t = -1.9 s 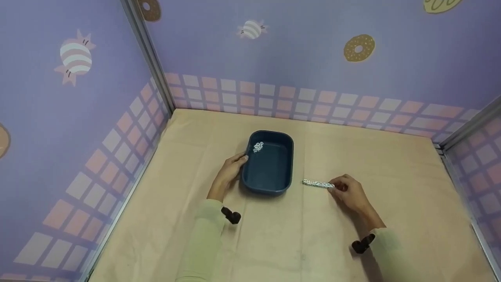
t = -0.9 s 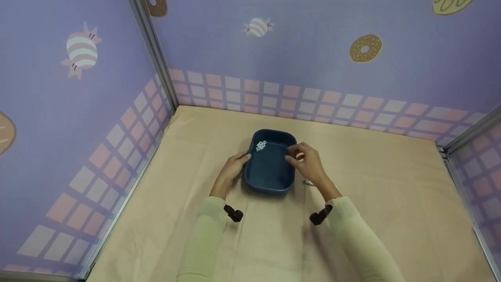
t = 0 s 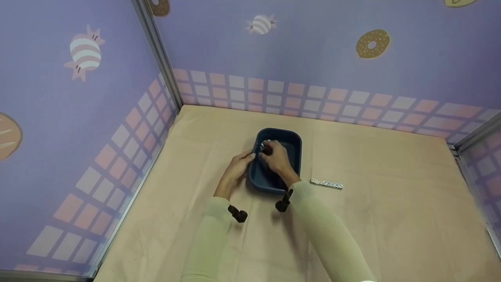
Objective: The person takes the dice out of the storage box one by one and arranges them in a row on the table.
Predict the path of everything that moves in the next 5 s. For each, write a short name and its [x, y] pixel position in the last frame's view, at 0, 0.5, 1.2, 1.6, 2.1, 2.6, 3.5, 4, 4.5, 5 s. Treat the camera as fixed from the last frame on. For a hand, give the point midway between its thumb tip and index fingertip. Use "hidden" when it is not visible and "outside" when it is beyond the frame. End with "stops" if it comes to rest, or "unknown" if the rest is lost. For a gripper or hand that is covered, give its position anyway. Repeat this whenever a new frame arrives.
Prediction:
small white die: hidden hidden [262, 159] [261, 160] [281, 157] [335, 167] [346, 188] stops
right hand: [259, 145] [257, 148] [259, 156] [259, 156] [279, 155] [330, 164] [342, 185] [339, 184] [339, 184] [337, 172]

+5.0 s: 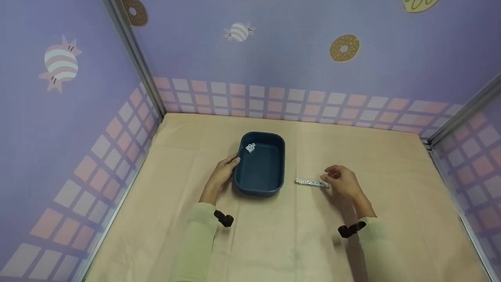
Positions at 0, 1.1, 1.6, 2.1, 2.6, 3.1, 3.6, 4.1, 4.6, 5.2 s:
small white die: hidden hidden hidden hidden [250, 160] [250, 164] [254, 161] [297, 168] [333, 181] [332, 186]
right hand: [320, 171] [251, 143] [247, 149] [245, 151] [246, 155] [248, 160] [252, 158] [294, 166] [330, 179] [329, 184]

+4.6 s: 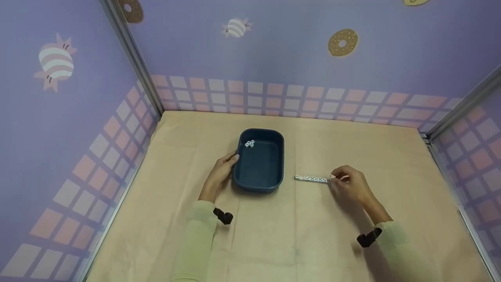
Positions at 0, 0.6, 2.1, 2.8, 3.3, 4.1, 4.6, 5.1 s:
right hand: [329, 174] [329, 179] [326, 179] [320, 171] [281, 147] [248, 139] [246, 144] [247, 148]

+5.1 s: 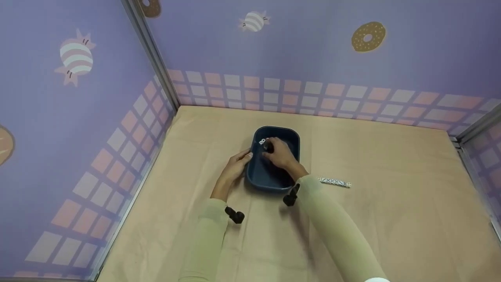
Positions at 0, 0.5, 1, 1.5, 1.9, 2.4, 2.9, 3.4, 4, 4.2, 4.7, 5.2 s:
small white die: hidden [264, 157] [277, 154] [328, 166] [353, 180] [353, 186] stops
right hand: [261, 146] [262, 154] [273, 151] [323, 163] [349, 178] [348, 183] [346, 182] [342, 175] [289, 147] [278, 139] [263, 134] [263, 140]

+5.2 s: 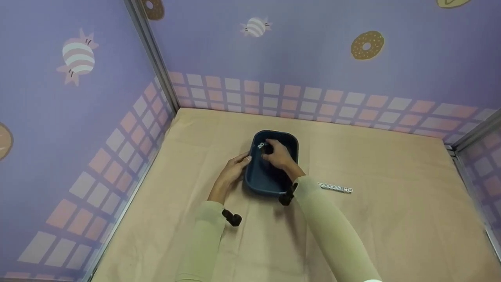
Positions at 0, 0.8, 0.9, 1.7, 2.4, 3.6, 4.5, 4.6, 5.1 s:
small white die: hidden [261, 162] [264, 160] [340, 167] [357, 191] hidden [354, 192] stops
right hand: [262, 144] [259, 158] [261, 157] [336, 164] [352, 188] [342, 174] [265, 146] [263, 145] [257, 144]

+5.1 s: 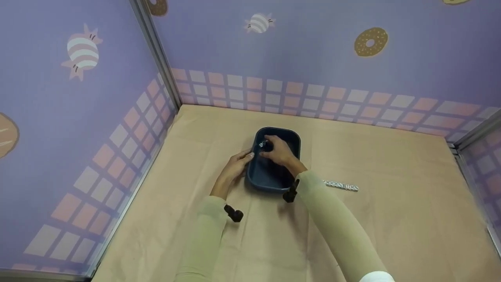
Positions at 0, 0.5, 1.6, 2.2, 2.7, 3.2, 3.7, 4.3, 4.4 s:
small white die: hidden hidden [291, 159] [355, 183] [359, 189] stops
right hand: [260, 141] [260, 146] [288, 157] [349, 179] [355, 186] [354, 186] [353, 184] [310, 161] [299, 159]

